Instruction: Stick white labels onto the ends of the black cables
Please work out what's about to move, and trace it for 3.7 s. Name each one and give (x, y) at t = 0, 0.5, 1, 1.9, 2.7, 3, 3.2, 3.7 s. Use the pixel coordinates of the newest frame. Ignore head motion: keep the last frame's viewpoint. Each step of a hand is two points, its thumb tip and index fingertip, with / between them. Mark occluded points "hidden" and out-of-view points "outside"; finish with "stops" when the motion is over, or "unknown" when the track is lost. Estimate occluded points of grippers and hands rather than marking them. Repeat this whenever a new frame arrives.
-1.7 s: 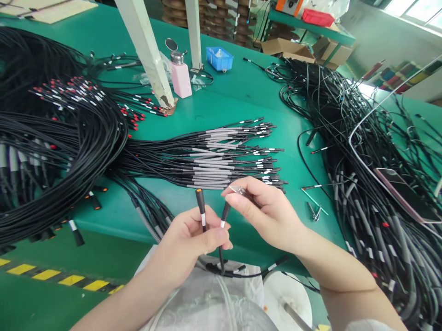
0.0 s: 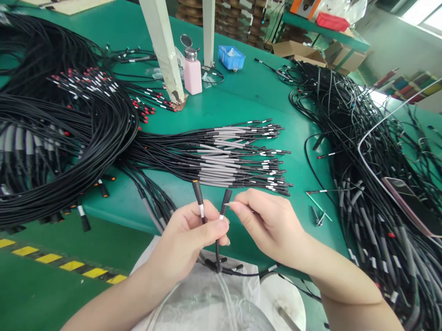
small metal blade tool: (231, 204) (227, 215) (233, 211) (238, 197) (237, 195) (234, 201) stops
right hand: (234, 207)/(234, 220) (230, 216)/(232, 230) (231, 208)/(236, 226) (239, 196)/(238, 212) (238, 198)/(238, 212) (235, 203)/(235, 212) stops

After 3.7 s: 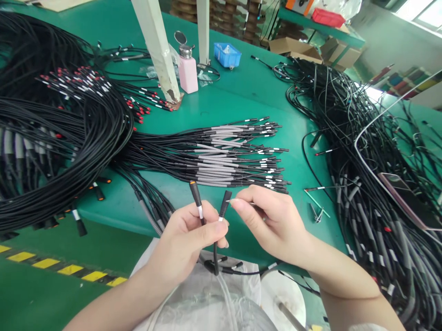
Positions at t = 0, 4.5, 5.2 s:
black cable with two connector ends: (217, 232) (230, 206) (228, 223)
small metal blade tool: (231, 201) outside (254, 178)
left hand: (233, 223)/(213, 231) (240, 212)/(226, 204) (240, 212)/(232, 220)
right hand: (234, 204)/(236, 213) outside (260, 181)/(246, 177)

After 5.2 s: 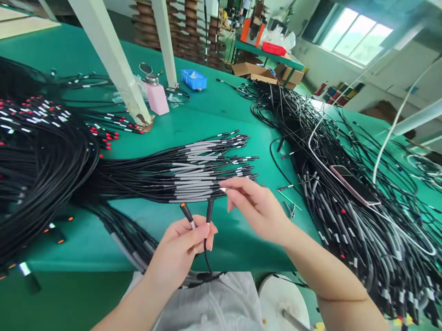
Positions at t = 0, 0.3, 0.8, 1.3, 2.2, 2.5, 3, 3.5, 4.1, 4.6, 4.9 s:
small metal blade tool: (225, 189) (219, 190) (218, 201) (217, 205) (216, 207) (216, 209) (217, 208) (214, 216) (218, 205) (216, 212) (216, 219)
left hand: (215, 223)/(211, 233) (211, 223)/(205, 241) (216, 217)/(206, 236) (215, 217)/(211, 232) (214, 218)/(205, 233) (213, 218)/(204, 235) (219, 224)/(200, 236) (221, 226)/(199, 239) stops
right hand: (230, 192)/(218, 190) (225, 191)/(220, 197) (220, 201)/(220, 205) (219, 207)/(218, 212) (219, 207)/(219, 214) (218, 210)/(218, 215) (220, 206)/(223, 215) (215, 216)/(218, 225) (221, 204)/(222, 212) (216, 211)/(220, 220) (217, 214)/(222, 225)

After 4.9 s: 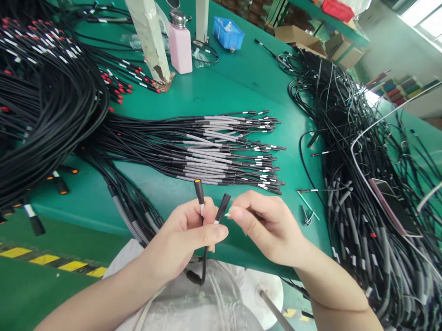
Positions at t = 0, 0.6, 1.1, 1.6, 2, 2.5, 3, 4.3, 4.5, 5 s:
black cable with two connector ends: (210, 236) (210, 236) (210, 236) (211, 236) (210, 234) (211, 235) (211, 235) (211, 234) (212, 236) (219, 242)
small metal blade tool: (230, 215) (234, 197) (237, 197) (231, 204) (230, 208) (225, 217) (228, 206) (229, 200) (228, 207) (245, 186)
left hand: (237, 230)/(205, 231) (234, 229)/(205, 229) (237, 229)/(205, 228) (239, 225)/(205, 229) (238, 222)/(203, 227) (236, 227)/(204, 232) (236, 225)/(204, 231) (236, 223)/(207, 228) (239, 225)/(208, 229) (243, 232)/(213, 235)
right hand: (232, 209)/(235, 224) (238, 199)/(236, 206) (241, 198)/(240, 210) (235, 204)/(233, 214) (233, 209)/(232, 219) (226, 215)/(229, 232) (232, 208)/(230, 219) (236, 209)/(227, 211) (234, 209)/(226, 213) (248, 191)/(240, 194)

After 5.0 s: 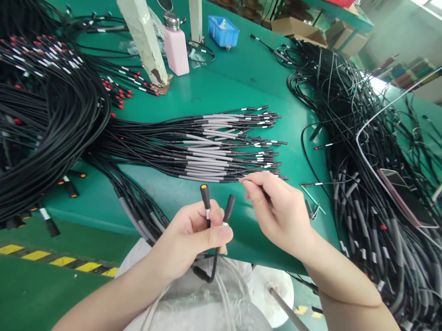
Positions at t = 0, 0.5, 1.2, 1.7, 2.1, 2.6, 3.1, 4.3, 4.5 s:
black cable with two connector ends: (220, 236) (222, 225) (220, 226) (217, 232) (216, 232) (215, 232) (219, 228) (214, 233) (215, 233)
small metal blade tool: (244, 181) (257, 168) (249, 185) (242, 185) (233, 200) (231, 201) (232, 198) (239, 193) (243, 193)
left hand: (242, 225)/(214, 230) (233, 212)/(233, 224) (234, 211)/(235, 227) (234, 224)/(214, 227) (230, 224)/(215, 226) (230, 224)/(215, 227) (232, 220)/(220, 221) (231, 220)/(229, 229) (232, 227)/(228, 228)
right hand: (247, 186)/(240, 189) (250, 175)/(249, 176) (236, 194)/(233, 182) (245, 184)/(235, 181) (233, 202)/(236, 206) (234, 203)/(237, 207) (232, 201)/(239, 205) (229, 206)/(227, 194) (229, 202)/(229, 202)

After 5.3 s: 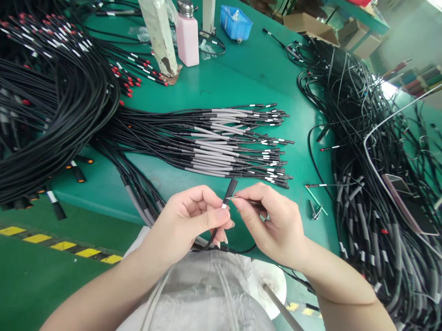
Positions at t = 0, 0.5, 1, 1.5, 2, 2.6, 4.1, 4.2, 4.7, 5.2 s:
black cable with two connector ends: (220, 219) (220, 220) (220, 222) (237, 232) (245, 244) stops
small metal blade tool: (233, 199) (241, 187) (254, 185) (285, 165) (341, 146) (362, 145) (302, 150) (313, 152) (277, 153) (257, 154)
bunch of black cables: hidden hidden hidden hidden (238, 173) (242, 193) (258, 214) (254, 226) (226, 246) (191, 210)
left hand: (242, 209)/(220, 213) (241, 211)/(219, 216) (246, 219)/(221, 218) (251, 234)/(246, 234) (240, 176)/(247, 165) (249, 193)/(244, 183) (253, 216)/(254, 215) (257, 226)/(252, 225) (250, 255)/(234, 271) (215, 205)/(222, 226)
right hand: (235, 204)/(235, 207) (245, 191)/(244, 195) (256, 187)/(258, 195) (287, 167)/(285, 174) (350, 146)/(335, 157) (375, 145)/(350, 159) (305, 152)/(297, 158) (330, 145)/(313, 153) (230, 180)/(231, 172) (248, 156)/(249, 161)

